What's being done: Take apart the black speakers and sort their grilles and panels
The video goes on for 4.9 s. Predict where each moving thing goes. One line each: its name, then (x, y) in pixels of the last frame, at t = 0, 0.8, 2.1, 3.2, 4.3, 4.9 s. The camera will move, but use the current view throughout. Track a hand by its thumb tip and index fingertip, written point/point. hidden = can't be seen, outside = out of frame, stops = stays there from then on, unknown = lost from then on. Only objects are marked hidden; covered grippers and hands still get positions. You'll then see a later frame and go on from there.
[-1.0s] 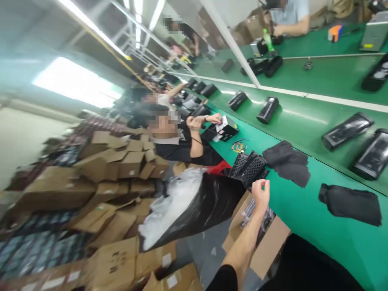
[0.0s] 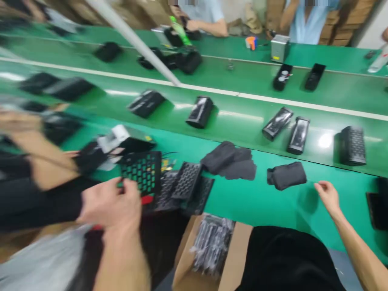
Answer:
black perforated grille: (141, 174) (291, 207) (299, 208) (302, 205) (307, 201) (295, 195)
black fabric sheet: (289, 175) (296, 176) (301, 209) (304, 206) (309, 199) (296, 192)
left hand: (132, 177)/(131, 176) (296, 191)/(298, 178) (286, 198)/(282, 193) (286, 198)/(285, 188) (285, 197)/(289, 186) (295, 180)/(302, 184)
right hand: (311, 178)/(312, 177) (314, 185)/(319, 185) (316, 203)/(316, 200) (320, 200)/(318, 199) (330, 192)/(328, 192) (314, 185)/(310, 182)

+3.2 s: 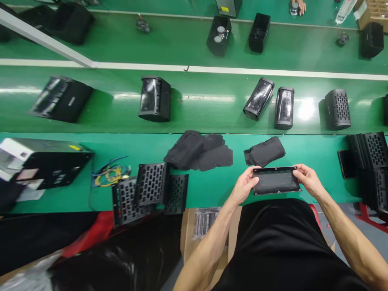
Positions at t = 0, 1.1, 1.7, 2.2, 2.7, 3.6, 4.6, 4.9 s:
black speaker: (284, 108) (284, 108) (284, 108) (290, 104) (320, 98) (274, 171) (283, 167) (283, 168)
black perforated grille: (276, 180) (280, 176) (270, 173) (261, 164) (243, 156) (265, 159) hidden hidden
black fabric sheet: (276, 181) (279, 174) (268, 170) (259, 159) (238, 154) hidden hidden hidden
left hand: (260, 178)/(260, 168) (257, 179)/(262, 165) (267, 158)/(275, 160) (254, 152)/(265, 157) (231, 146)/(256, 147) (260, 177)/(276, 153) (257, 168)/(251, 125) (254, 168)/(254, 133)
right hand: (293, 171)/(292, 170) (300, 162)/(300, 162) (286, 159)/(283, 156) (293, 118)/(304, 115) (329, 111)/(325, 106) (273, 163)/(288, 124) (299, 184)/(314, 153) (311, 187)/(325, 143)

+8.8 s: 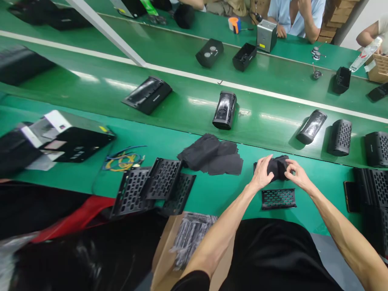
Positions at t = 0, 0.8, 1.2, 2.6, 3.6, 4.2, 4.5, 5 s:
black perforated grille: (278, 198) (278, 198) (282, 201) (290, 203) (291, 201) (292, 200) (291, 197) (287, 199)
black fabric sheet: (276, 167) (285, 199) (285, 202) (300, 203) (300, 198) (301, 196) (301, 193) (300, 191)
left hand: (272, 173)/(274, 157) (276, 195)/(276, 192) (270, 191)/(266, 193) (274, 194)/(273, 185) (273, 194)/(274, 182) (272, 194)/(275, 181) (273, 192)/(275, 179) (280, 172)/(291, 192)
right hand: (284, 172)/(288, 175) (292, 194)/(294, 187) (293, 190)/(295, 189) (310, 197)/(305, 195) (310, 195)/(305, 194) (314, 192)/(309, 190) (313, 191)/(308, 192) (306, 184)/(302, 186)

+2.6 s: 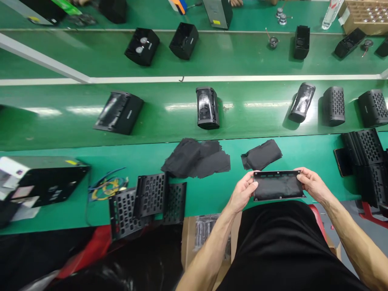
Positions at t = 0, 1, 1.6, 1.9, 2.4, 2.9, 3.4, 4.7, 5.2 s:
black speaker: (302, 103) (302, 103) (302, 103) (302, 103) (302, 103) (308, 100) (288, 100) (276, 156) (273, 148)
black perforated grille: (278, 185) (279, 183) (279, 182) (278, 180) (274, 183) (248, 158) (244, 144) (260, 171) (269, 173)
black fabric sheet: (278, 186) (279, 184) (279, 183) (278, 181) (274, 184) (248, 160) (247, 146) hidden hidden
left hand: (259, 182)/(260, 173) (259, 182)/(261, 170) (258, 182)/(261, 169) (258, 180)/(260, 167) (262, 158)/(278, 175) (234, 145)/(263, 154) (227, 143)/(250, 132) (259, 163)/(268, 144) (256, 161)/(260, 135)
right hand: (296, 175)/(294, 174) (296, 173)/(294, 172) (299, 169)/(296, 168) (298, 169)/(296, 170) (289, 164)/(288, 166) (302, 100)/(310, 98) (285, 104)/(294, 95) (283, 181)/(291, 143) (281, 182)/(314, 143)

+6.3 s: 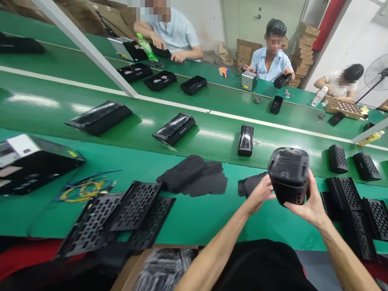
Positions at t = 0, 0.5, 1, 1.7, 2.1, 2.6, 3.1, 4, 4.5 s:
black speaker: (289, 176) (284, 192) (285, 211) (284, 228) (284, 227) (283, 226) (281, 227) (301, 210) (299, 240)
black perforated grille: (293, 196) hidden hidden hidden hidden (282, 238) (281, 229) (299, 219) (298, 251)
left hand: (267, 186)/(273, 170) (263, 200)/(260, 175) (263, 219)/(262, 193) (263, 242)/(262, 212) (262, 232)/(260, 211) (265, 217)/(262, 208) (265, 224)/(261, 208) (288, 218)/(289, 196) (271, 257)/(282, 261)
right hand: (286, 200)/(298, 166) (297, 213)/(303, 181) (300, 231)/(302, 209) (301, 252)/(305, 228) (300, 249)/(302, 225) (296, 225)/(297, 224) (296, 222)/(294, 221) (318, 202)/(315, 202) (317, 268)/(323, 250)

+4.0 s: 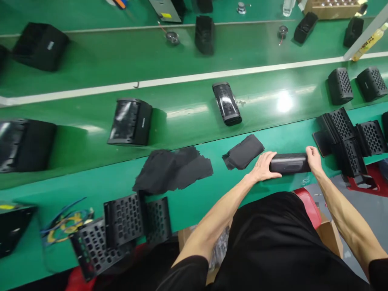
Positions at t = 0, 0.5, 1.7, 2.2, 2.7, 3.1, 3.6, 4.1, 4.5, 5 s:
black speaker: (290, 163) (293, 185) (267, 88) (272, 92) (278, 97) (282, 100) stops
black perforated grille: (290, 171) (294, 192) (268, 84) (273, 90) (279, 95) (284, 99) stops
black perforated grille: (124, 221) (124, 221) (124, 221) (124, 221) (117, 222) (55, 250) (247, 183) (251, 184) stops
black fabric sheet: (245, 152) (245, 152) (245, 152) (245, 152) (245, 152) (245, 152) (245, 152) (246, 164) (249, 174) (252, 179)
left hand: (280, 172)/(277, 152) (273, 202)/(282, 203) (222, 179)/(226, 180) (114, 248)/(117, 251) (97, 244)/(97, 240) (32, 281)/(39, 268) (233, 188)/(240, 186) (246, 175)/(246, 163) (245, 178)/(248, 184) (244, 185)/(241, 194)
right hand: (307, 148)/(305, 148) (311, 197)/(316, 183) (290, 99)/(281, 97) unknown

